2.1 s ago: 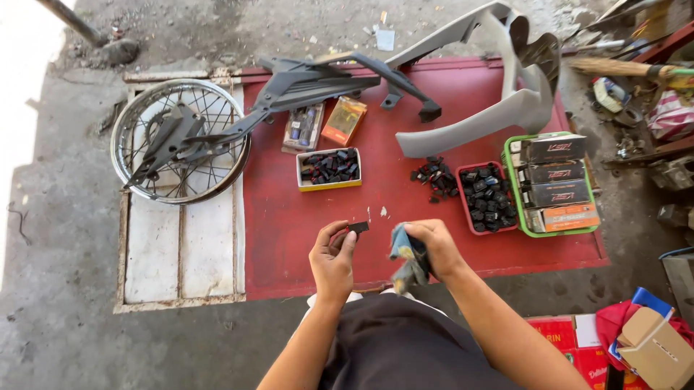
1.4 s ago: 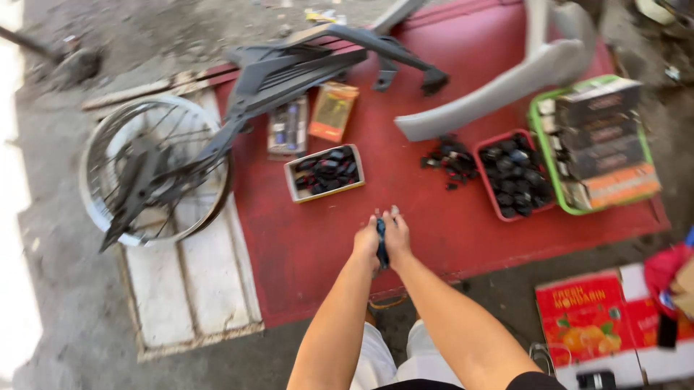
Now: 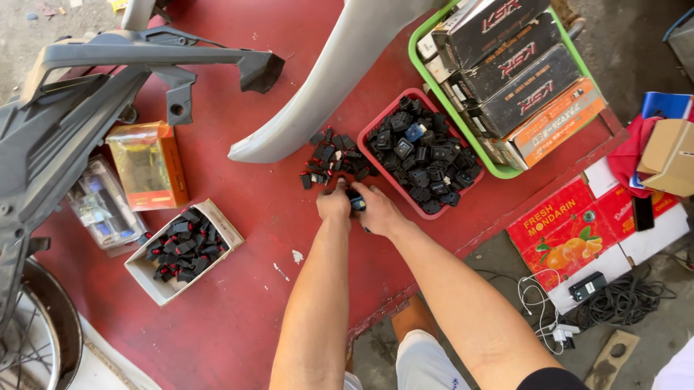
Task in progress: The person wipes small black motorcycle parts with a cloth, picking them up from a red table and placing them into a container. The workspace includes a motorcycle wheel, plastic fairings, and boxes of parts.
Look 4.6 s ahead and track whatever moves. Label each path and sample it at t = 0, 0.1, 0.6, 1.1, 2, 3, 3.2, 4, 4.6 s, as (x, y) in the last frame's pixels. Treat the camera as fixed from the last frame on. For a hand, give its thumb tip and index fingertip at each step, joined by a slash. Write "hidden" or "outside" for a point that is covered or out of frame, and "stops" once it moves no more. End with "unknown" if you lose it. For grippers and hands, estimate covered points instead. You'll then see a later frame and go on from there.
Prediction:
blue and yellow cloth: (357, 203) (357, 204) (371, 326) outside outside hidden hidden hidden hidden
handful of black and red switches: (337, 187) (336, 190) (330, 273) outside outside hidden hidden outside hidden
left hand: (340, 179)/(336, 189) (342, 182)/(337, 190) (326, 285)/(327, 276) outside unknown
right hand: (355, 213)/(351, 186) (355, 214)/(351, 186) (362, 338)/(354, 313) outside outside unknown

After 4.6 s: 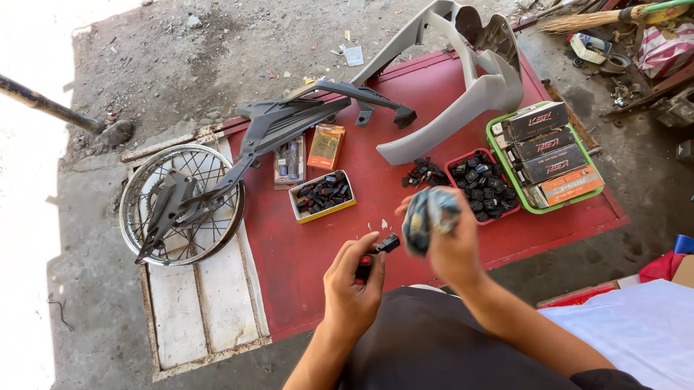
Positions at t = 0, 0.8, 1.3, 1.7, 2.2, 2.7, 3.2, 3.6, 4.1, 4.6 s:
blue and yellow cloth: (427, 219) (414, 244) (434, 219) (384, 276) (363, 235) (378, 215) (397, 250) (420, 239) (390, 251) (397, 240)
handful of black and red switches: (373, 257) (389, 256) (353, 270) (341, 260) (341, 235) (343, 239) (365, 267) (370, 248) (385, 275) (380, 262)
left hand: (382, 258)/(377, 235) (387, 271)/(390, 268) (352, 277)/(349, 278) (337, 256)/(335, 254) (330, 219)/(328, 219) (344, 235)/(349, 217) (363, 246)/(373, 257) (364, 249)/(374, 254) (380, 249)/(388, 268) (393, 252)/(394, 256)
right hand: (423, 215)/(427, 198) (403, 235)/(394, 231) (425, 209)/(425, 192) (375, 257)/(358, 237) (346, 213)/(353, 213) (369, 222)/(368, 194) (388, 250)/(387, 250) (422, 228)/(416, 187) (393, 263)/(384, 251) (399, 240)/(399, 231)

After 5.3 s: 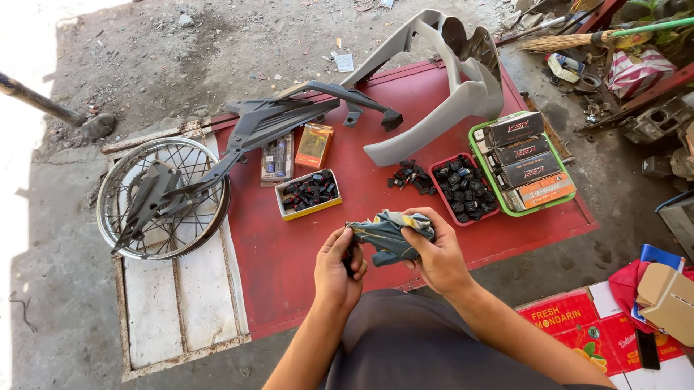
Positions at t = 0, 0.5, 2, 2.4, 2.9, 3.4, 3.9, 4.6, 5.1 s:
blue and yellow cloth: (391, 235) (395, 249) (435, 220) (397, 241) (406, 233) (414, 234) (402, 241) stops
handful of black and red switches: (349, 256) (363, 254) (377, 250) (379, 265) (370, 257) (375, 257) (369, 262) stops
left hand: (346, 228)/(352, 229) (371, 241)/(371, 233) (381, 248)/(390, 235) (407, 268)/(401, 266) (385, 253)/(387, 244) (400, 257)/(391, 236) (388, 260)/(387, 241) (387, 259)/(382, 235) (386, 254)/(376, 236)
right hand: (401, 226)/(402, 212) (399, 250)/(386, 237) (424, 213)/(424, 210) (383, 255)/(381, 231) (394, 233)/(388, 226) (401, 236)/(401, 227) (388, 252)/(387, 230) (388, 255)/(391, 239) (386, 247)/(392, 238)

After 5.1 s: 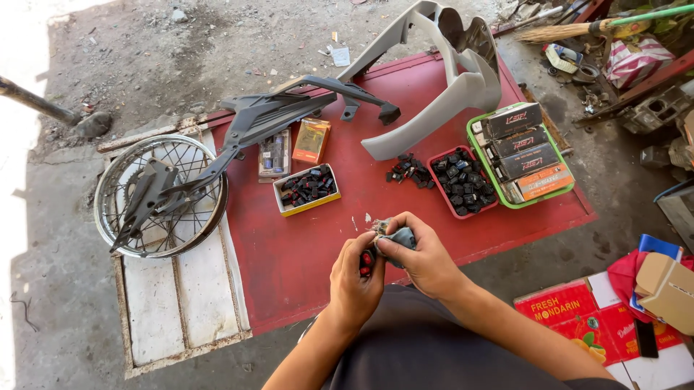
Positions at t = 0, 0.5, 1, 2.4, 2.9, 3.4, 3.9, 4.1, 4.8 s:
blue and yellow cloth: (398, 238) (395, 240) (391, 239) (365, 223) (381, 215) (378, 220) (378, 228) (372, 235) (373, 230)
handful of black and red switches: (367, 262) (355, 260) (366, 264) (338, 239) (367, 243) (368, 246) (350, 261) (358, 267) (353, 264)
left hand: (382, 252)/(372, 233) (379, 254)/(363, 238) (385, 260)/(373, 250) (332, 229)/(338, 232) (362, 219)/(369, 239) (359, 226)/(375, 239) (373, 247)/(353, 234) (373, 259)/(353, 237) (368, 257)/(349, 225)
right hand: (382, 245)/(388, 236) (378, 254)/(384, 235) (383, 234)/(383, 229) (360, 226)/(360, 210) (364, 220)/(363, 212) (362, 225)/(364, 226) (360, 241)/(359, 215) (362, 251)/(358, 240) (363, 237)/(359, 229)

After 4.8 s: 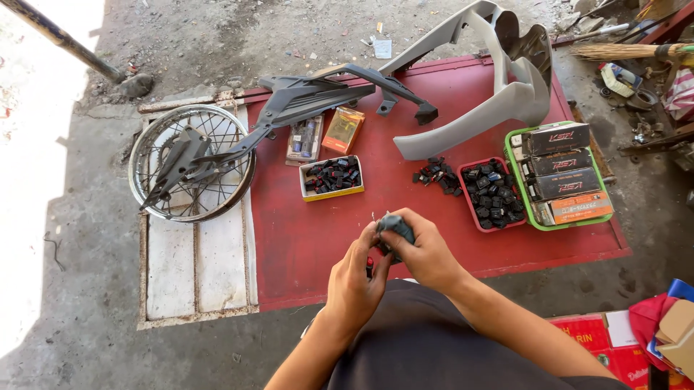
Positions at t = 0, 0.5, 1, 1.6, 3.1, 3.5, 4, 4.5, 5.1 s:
blue and yellow cloth: (395, 231) (402, 218) (408, 214) (400, 228) (405, 241) (409, 239) (401, 241) (392, 265) (350, 229)
handful of black and red switches: (371, 262) (365, 250) (354, 245) (365, 247) (383, 251) (369, 252) (356, 254) (346, 254) (325, 228)
left hand: (386, 257)/(373, 223) (373, 252)/(371, 236) (369, 246)/(367, 230) (379, 246)/(377, 232) (387, 245)/(388, 228) (392, 247)/(394, 228) (389, 257)/(392, 239) (352, 256)/(351, 251) (316, 218)/(319, 219)
right hand: (384, 236)/(381, 228) (398, 229)/(390, 209) (419, 194)/(406, 192) (395, 233)/(388, 211) (399, 239)/(390, 229) (405, 238)/(393, 228) (394, 244)/(385, 235) (374, 243)/(374, 244) (340, 210)/(352, 208)

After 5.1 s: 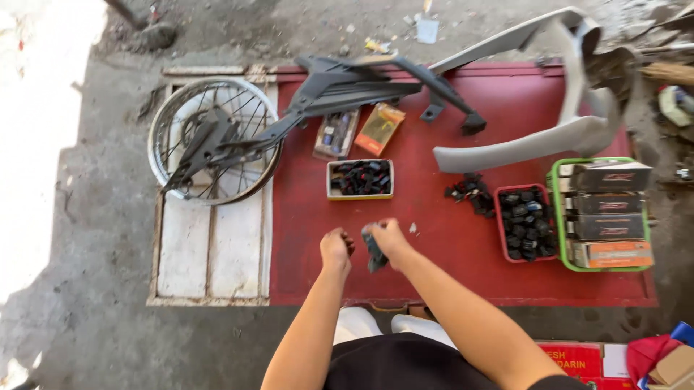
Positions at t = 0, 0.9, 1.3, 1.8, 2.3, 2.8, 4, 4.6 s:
blue and yellow cloth: (374, 248) (451, 295) (476, 328) (532, 292) (473, 304) (450, 318) (411, 245) (446, 200)
handful of black and red switches: (348, 243) (430, 311) (445, 339) (457, 324) (493, 368) (431, 331) hidden hidden
left hand: (340, 231)/(342, 232) (437, 319)/(437, 290) (460, 340)/(461, 322) (451, 335)/(457, 317) (487, 378)/(501, 367) (441, 343)/(440, 313) (406, 229)/(410, 247) (436, 198)/(449, 181)
right hand: (367, 227)/(379, 224) (453, 294)/(444, 288) (478, 332)/(455, 298) (559, 297)/(541, 262) (488, 289)/(464, 280) (449, 316)/(434, 308) (412, 235)/(406, 228) (443, 200)/(452, 189)

